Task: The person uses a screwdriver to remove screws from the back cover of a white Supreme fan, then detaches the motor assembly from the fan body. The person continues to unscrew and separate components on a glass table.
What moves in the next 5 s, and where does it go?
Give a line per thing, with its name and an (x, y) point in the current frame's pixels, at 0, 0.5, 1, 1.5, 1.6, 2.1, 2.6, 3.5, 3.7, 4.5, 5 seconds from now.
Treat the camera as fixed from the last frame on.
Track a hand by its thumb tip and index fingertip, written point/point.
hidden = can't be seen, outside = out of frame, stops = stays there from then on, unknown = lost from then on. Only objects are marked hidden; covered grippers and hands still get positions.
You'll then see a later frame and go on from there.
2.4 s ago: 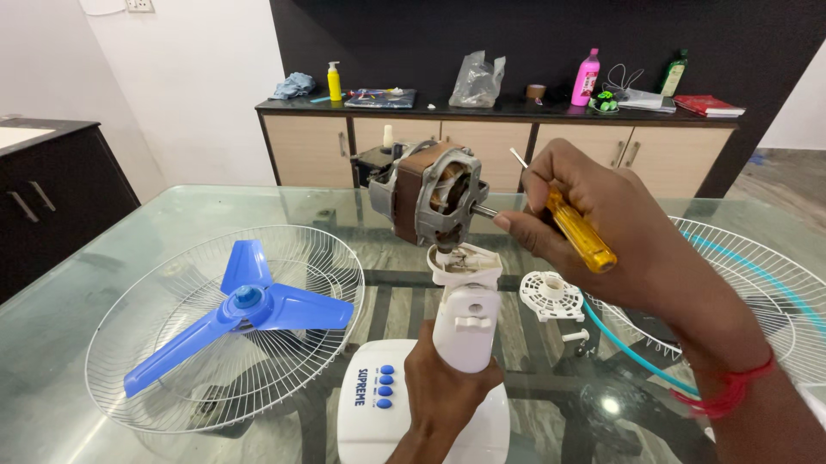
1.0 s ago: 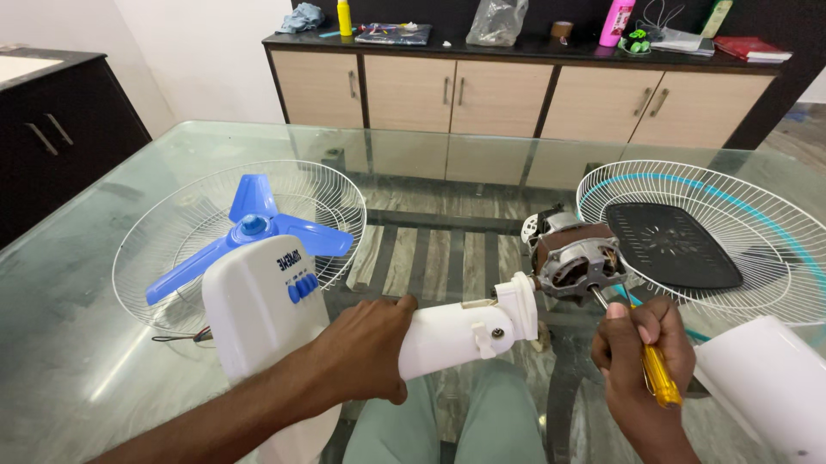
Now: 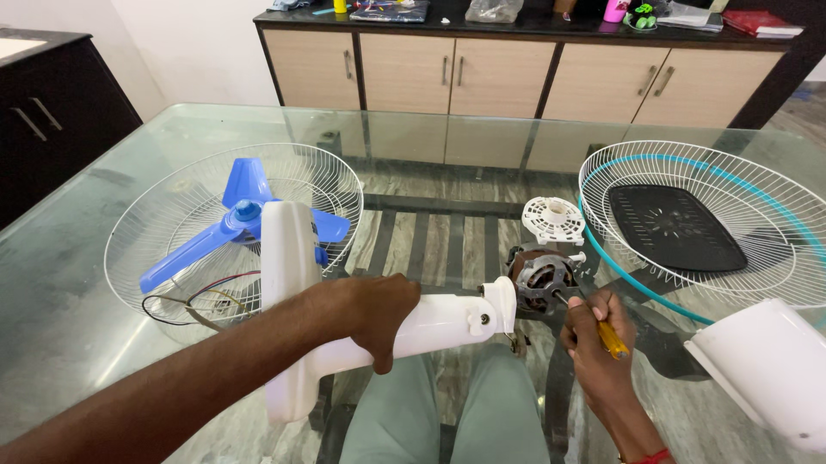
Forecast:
white fan body with base and neck: (338, 345) (340, 343) (343, 332) (345, 311) (345, 305) (338, 256) (332, 247) stops
metal fan motor: (542, 278) (542, 281) (530, 268) (522, 263) (519, 259) (521, 255) (510, 246) stops
yellow-handled screwdriver: (607, 335) (604, 337) (581, 326) (562, 314) (557, 311) (568, 292) (616, 236) (503, 270) (504, 279) (502, 274) (485, 288)
left hand: (377, 372)/(385, 322) (375, 365)/(384, 323) (377, 349)/(395, 292) (369, 336)/(395, 276) (368, 328)/(394, 270) (375, 310)/(395, 262) (412, 302)/(420, 249) (426, 280)/(430, 246) (430, 279)/(432, 249) (432, 288)/(439, 261) (433, 280)/(439, 258)
right hand: (574, 300)/(595, 315) (572, 304)/(593, 319) (552, 300)/(570, 311) (535, 293)/(551, 303) (533, 289)/(547, 300) (542, 275)/(558, 288) (625, 204)/(607, 208) (481, 273)/(519, 254) (485, 281)/(526, 268) (487, 284)/(527, 263) (477, 294)/(502, 275)

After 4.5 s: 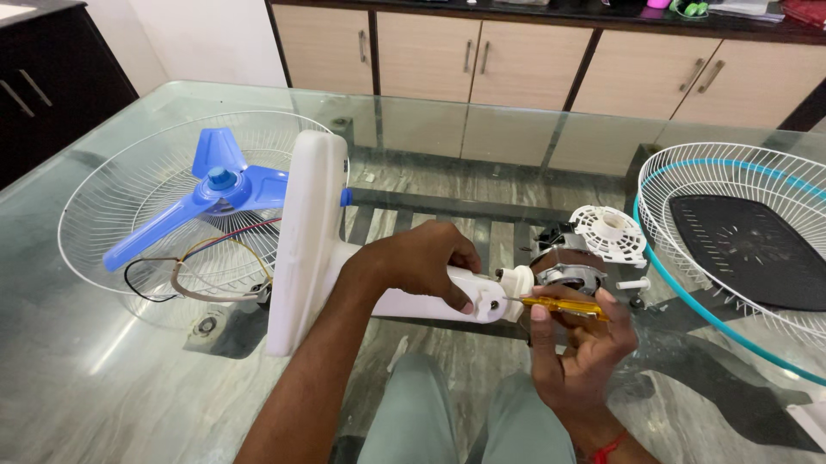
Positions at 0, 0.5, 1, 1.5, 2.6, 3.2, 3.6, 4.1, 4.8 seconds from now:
yellow-handled screwdriver: (555, 304) (533, 320) (522, 320) (509, 324) (521, 310) (526, 314) (523, 313) (513, 330) (518, 322)
left hand: (463, 314)/(470, 279) (465, 303)/(470, 276) (463, 304)/(471, 274) (429, 330)/(439, 290) (434, 327)/(448, 290) (457, 308)/(467, 271) (455, 312)/(468, 273) (453, 308)/(469, 273) (449, 326)/(458, 270)
right hand: (533, 314)/(591, 295) (519, 325)/(558, 308) (512, 327)/(544, 319) (494, 327)/(525, 330) (551, 312)/(543, 319) (508, 323)/(554, 309) (516, 323)/(555, 297) (503, 333)/(521, 318) (502, 327)/(541, 309)

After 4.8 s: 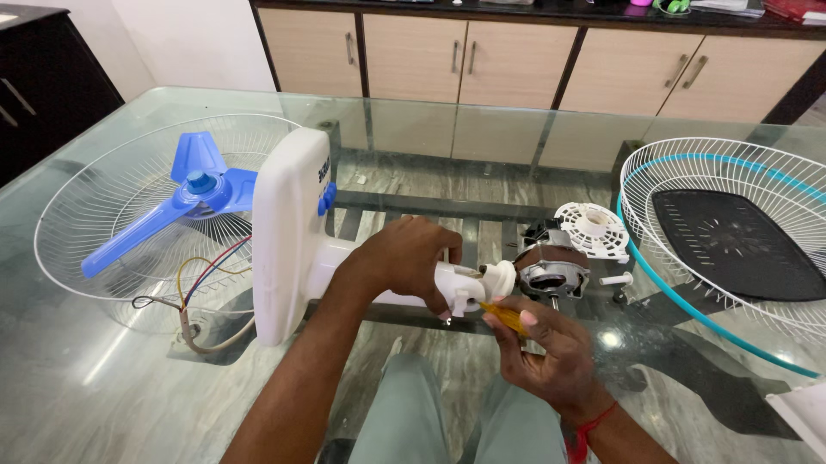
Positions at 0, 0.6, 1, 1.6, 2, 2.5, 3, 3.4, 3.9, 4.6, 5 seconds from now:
yellow-handled screwdriver: (505, 316) (510, 304) (506, 282) (493, 301) (503, 280) (502, 284) (495, 289) (486, 274) (501, 284) (505, 291) (497, 294)
left hand: (438, 322)/(445, 266) (443, 320)/(445, 277) (461, 305)/(452, 279) (461, 282)/(453, 275) (464, 285)/(431, 280) (459, 280)/(386, 281) (461, 281)/(389, 282) stops
right hand: (490, 321)/(526, 302) (498, 314)/(537, 289) (490, 299)/(529, 258) (493, 308)/(502, 281) (488, 300)/(523, 254) (490, 298)/(519, 263) (489, 300)/(506, 272) (465, 284)/(479, 268) (490, 291)/(511, 272) (513, 290)/(521, 271) (554, 260)/(527, 295)

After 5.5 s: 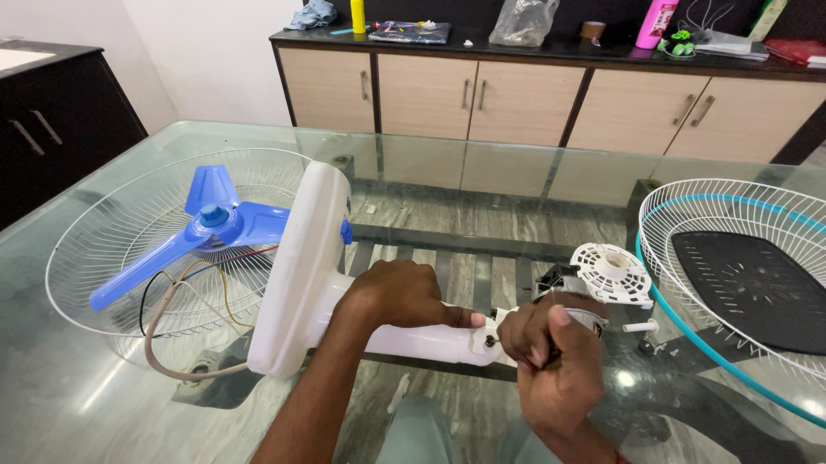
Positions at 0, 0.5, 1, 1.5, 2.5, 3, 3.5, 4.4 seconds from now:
yellow-handled screwdriver: (519, 340) (515, 343) (512, 334) (513, 338) (511, 335) (511, 333) (510, 331) (503, 329)
right hand: (567, 309)/(551, 348) (566, 324)/(540, 360) (547, 317)/(546, 359) (580, 307)/(546, 346) (570, 294)/(547, 346) (536, 295)/(555, 337) (570, 295)/(535, 332) (548, 285)/(523, 330)

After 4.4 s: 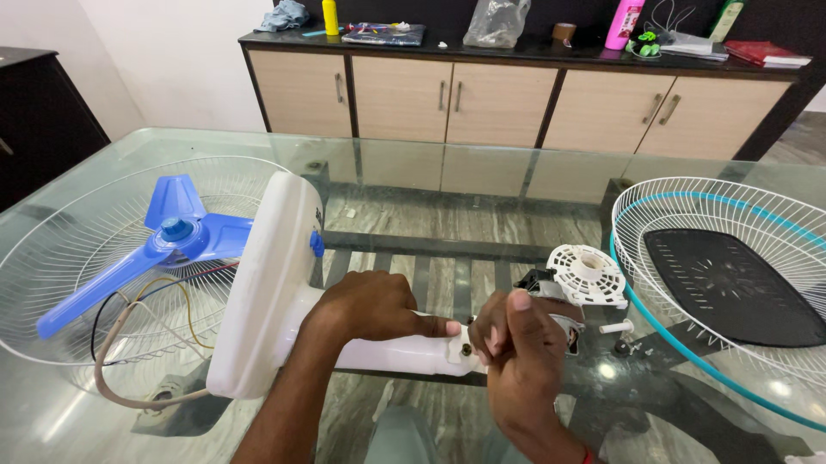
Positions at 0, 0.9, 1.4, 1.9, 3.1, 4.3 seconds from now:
yellow-handled screwdriver: (481, 343) (483, 347) (484, 349) hidden hidden (499, 311)
right hand: (525, 296)/(501, 343) (481, 324)/(498, 352) (537, 301)/(501, 346) (496, 304)/(528, 346) (490, 332)/(522, 358) (467, 328)/(509, 285)

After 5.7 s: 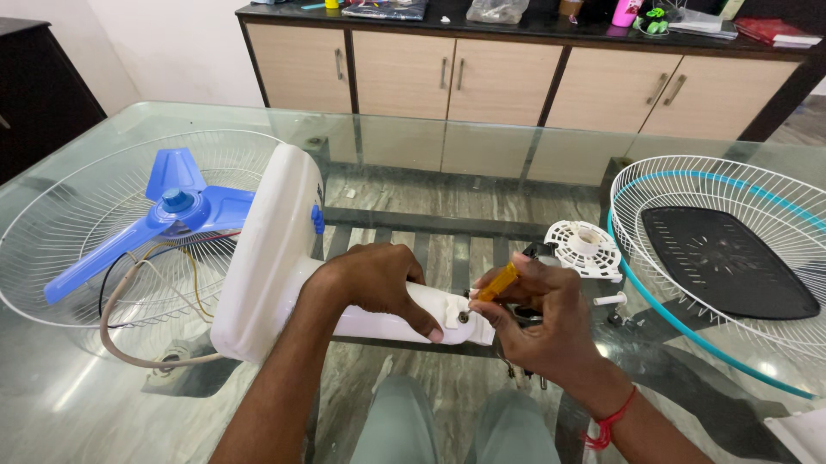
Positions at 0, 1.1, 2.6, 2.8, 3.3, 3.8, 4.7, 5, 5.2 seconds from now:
left hand: (429, 344)/(405, 307) (431, 341)/(405, 308) (445, 320)/(411, 302) stops
right hand: (479, 310)/(516, 260) (485, 315)/(507, 274) (492, 299)/(499, 262) (494, 286)/(510, 247) (488, 297)/(496, 268) (503, 288)/(522, 246) (493, 297)/(497, 277) (492, 296)/(507, 263) (460, 317)/(511, 264)

